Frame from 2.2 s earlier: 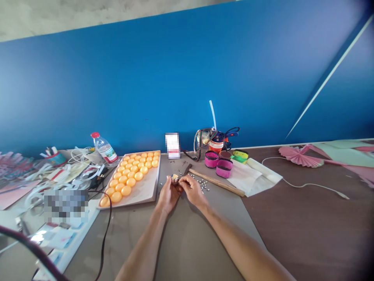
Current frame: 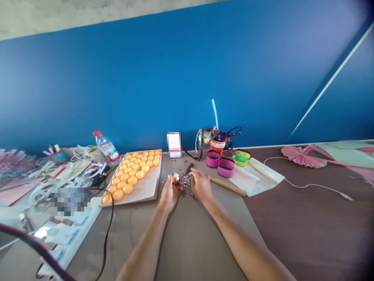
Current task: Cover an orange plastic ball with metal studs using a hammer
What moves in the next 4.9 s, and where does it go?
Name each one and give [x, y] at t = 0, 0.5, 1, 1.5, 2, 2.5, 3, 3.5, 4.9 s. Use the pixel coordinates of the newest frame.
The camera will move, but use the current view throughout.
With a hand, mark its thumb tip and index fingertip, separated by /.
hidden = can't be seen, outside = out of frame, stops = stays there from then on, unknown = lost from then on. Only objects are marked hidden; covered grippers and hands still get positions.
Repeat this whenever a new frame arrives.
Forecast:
right hand: [191, 178]/[189, 176] [192, 181]/[190, 183] [192, 183]/[190, 184] [189, 181]/[186, 181] [185, 180]/[185, 182] [183, 183]/[182, 183] [183, 183]/[182, 184] [183, 183]/[182, 184] [197, 177]/[194, 172]

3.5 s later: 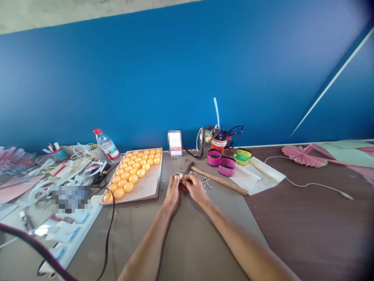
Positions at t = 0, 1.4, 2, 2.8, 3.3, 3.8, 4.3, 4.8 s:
right hand: [184, 182]/[183, 182] [198, 175]/[195, 170] [201, 176]/[199, 171] [191, 182]/[190, 179] [190, 181]/[189, 182] [191, 178]/[188, 180] [187, 177]/[186, 178] [184, 180]/[184, 181]

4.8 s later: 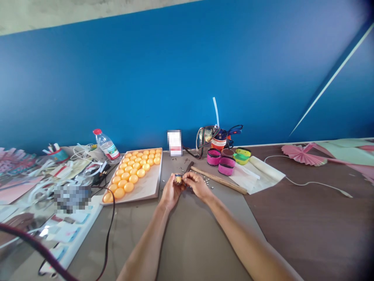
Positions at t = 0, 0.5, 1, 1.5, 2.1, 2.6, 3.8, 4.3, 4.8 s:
orange ball with metal studs: [178, 179] [179, 180] [180, 181] [181, 181] [176, 180] [171, 178] [170, 178] [171, 177] [173, 176]
wooden-handled hammer: [216, 179] [216, 179] [216, 179] [216, 179] [215, 179] [205, 172] [211, 174] [218, 176] [216, 178]
left hand: [174, 174]/[179, 178] [176, 174]/[181, 179] [177, 176]/[181, 179] [178, 176]/[182, 179] [172, 174]/[178, 177] [169, 173]/[173, 177] [166, 172]/[172, 175] unknown
right hand: [184, 180]/[184, 181] [183, 181]/[184, 182] [183, 182]/[186, 181] [183, 181]/[185, 181] [207, 175]/[204, 172] [200, 172]/[196, 167] [204, 170]/[201, 167] [208, 172]/[206, 170] [204, 173]/[201, 167]

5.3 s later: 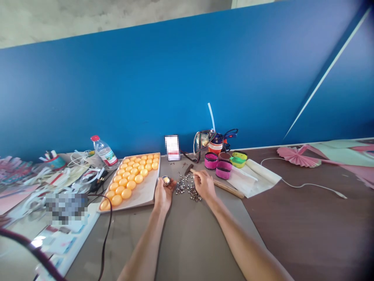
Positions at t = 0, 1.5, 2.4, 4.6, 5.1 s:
orange ball with metal studs: [166, 181] [172, 182] [175, 184] stops
left hand: [161, 176]/[167, 180] [167, 177]/[173, 179] [171, 179]/[176, 180] [170, 180]/[177, 180] unknown
right hand: [194, 177]/[192, 176] [189, 182]/[184, 181] [182, 183]/[182, 181] [179, 187]/[181, 189] [179, 187]/[181, 189]

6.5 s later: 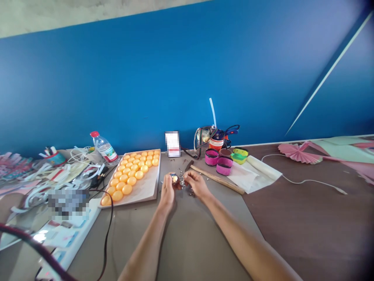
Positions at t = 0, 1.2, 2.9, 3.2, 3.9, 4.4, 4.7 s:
right hand: [184, 176]/[185, 179] [189, 181]/[186, 181] [178, 183]/[179, 184] [178, 183]/[179, 185] [179, 183]/[182, 184] stops

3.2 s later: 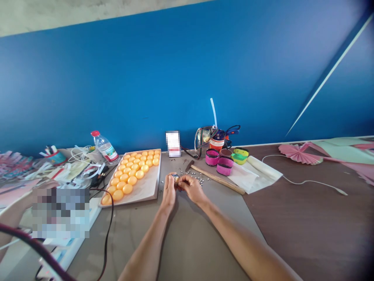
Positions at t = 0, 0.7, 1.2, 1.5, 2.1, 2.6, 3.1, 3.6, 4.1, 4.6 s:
right hand: [178, 183]/[180, 185] [179, 182]/[183, 184] [180, 182]/[183, 185] [181, 180]/[183, 182] [189, 184]/[188, 182] [192, 181]/[189, 182] [191, 179]/[187, 179] [188, 178]/[185, 179] [185, 177]/[185, 176] [183, 178]/[183, 179]

